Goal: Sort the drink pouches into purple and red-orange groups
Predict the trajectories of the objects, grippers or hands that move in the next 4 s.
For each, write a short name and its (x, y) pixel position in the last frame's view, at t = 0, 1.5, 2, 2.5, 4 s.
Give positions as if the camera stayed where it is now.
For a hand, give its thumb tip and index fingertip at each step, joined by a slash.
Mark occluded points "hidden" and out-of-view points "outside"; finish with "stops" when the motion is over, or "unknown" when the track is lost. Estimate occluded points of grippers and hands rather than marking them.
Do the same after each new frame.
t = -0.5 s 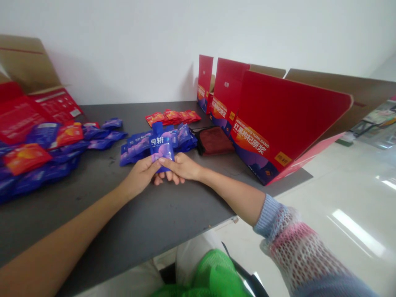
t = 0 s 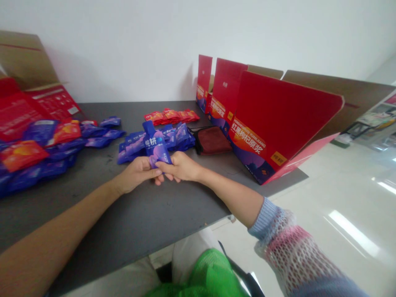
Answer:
purple drink pouch: (157, 148) (176, 154) (180, 140) (187, 127) hidden
left hand: (164, 172)/(165, 175) (169, 167)/(165, 175) (164, 159)/(168, 170) (173, 175)/(177, 179) (152, 166)/(155, 166)
right hand: (152, 165)/(170, 180) (185, 130)/(190, 115) (187, 131)/(184, 149) (182, 121)/(193, 122) (166, 152)/(157, 142)

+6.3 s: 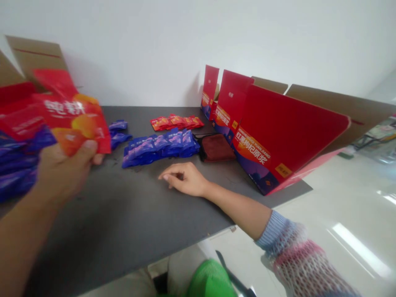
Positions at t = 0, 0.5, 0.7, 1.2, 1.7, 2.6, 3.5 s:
red-orange drink pouch: (74, 118) (162, 159) (168, 160) (166, 165) (169, 182) (172, 183) (171, 177)
left hand: (98, 143)/(99, 158) (166, 179)/(164, 189) (167, 178)/(169, 191) (168, 181)/(161, 192) (167, 194)/(164, 194) unknown
right hand: (163, 178)/(159, 180) (169, 172)/(168, 177) (165, 179)/(165, 184) (166, 184)/(180, 189) (165, 200)/(168, 194) (168, 166)/(174, 176) (171, 164)/(163, 150)

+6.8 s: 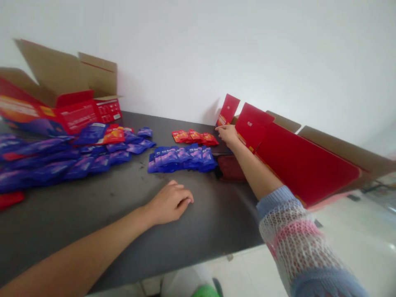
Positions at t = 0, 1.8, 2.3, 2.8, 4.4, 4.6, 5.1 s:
purple drink pouch: hidden hidden (168, 164) (178, 155) (202, 175) (196, 170) (202, 192)
right hand: (220, 129)/(215, 129) (203, 192)/(197, 189) (176, 180)/(172, 173) (190, 164)/(188, 170) unknown

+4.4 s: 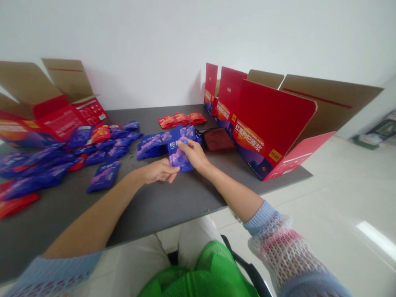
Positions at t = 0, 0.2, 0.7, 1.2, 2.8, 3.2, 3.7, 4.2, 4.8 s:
purple drink pouch: (180, 150) (175, 147) (184, 165) (176, 152) (186, 136) hidden hidden hidden hidden
left hand: (183, 167)/(174, 181) (177, 159)/(179, 175) (187, 181)/(179, 192) (180, 165)/(178, 182) (187, 173)/(180, 191) (186, 174)/(179, 191) (187, 175)/(175, 190) (184, 172)/(174, 182) (103, 144)/(89, 153)

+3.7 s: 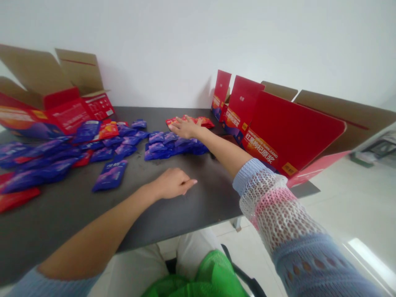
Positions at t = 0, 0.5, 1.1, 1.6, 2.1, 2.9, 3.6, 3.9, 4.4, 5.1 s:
purple drink pouch: (111, 175) (111, 175) (111, 175) (113, 172) (133, 169) (169, 163) (173, 151) (174, 158) (187, 177) (185, 164)
left hand: (197, 181)/(183, 195) (194, 177)/(182, 186) (114, 142)/(97, 150) (129, 174)/(109, 171) unknown
right hand: (169, 127)/(170, 123) (146, 134)/(151, 131) (149, 150)/(153, 137) (150, 155)/(152, 139) (155, 179)/(156, 168) (159, 175)/(168, 186) (169, 165)/(182, 179) (171, 172)/(189, 185) (192, 162)/(203, 168) (176, 175)/(181, 163)

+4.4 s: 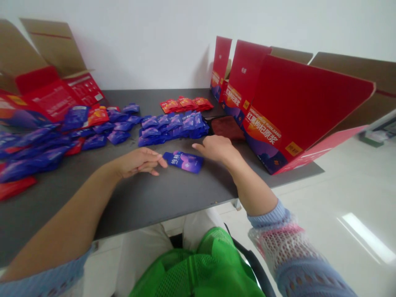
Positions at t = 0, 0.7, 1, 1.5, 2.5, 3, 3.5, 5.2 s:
purple drink pouch: (184, 162) (180, 149) (179, 149) (180, 147) (186, 155) stops
purple drink pouch: (118, 137) (118, 137) (118, 137) (118, 137) (107, 142) (148, 138) (172, 120) (176, 158)
left hand: (165, 157)/(166, 167) (162, 156)/(162, 166) (163, 153)/(160, 161) (107, 135)/(105, 136) (116, 143)/(95, 136) (144, 143)/(137, 137) (180, 136)/(167, 126) unknown
right hand: (189, 146)/(200, 153) (172, 160)/(177, 148) (175, 156)/(179, 143) (175, 159)/(180, 145) (175, 150)/(172, 151) (168, 146)/(165, 143) (178, 136)/(180, 127) (185, 150)/(186, 150)

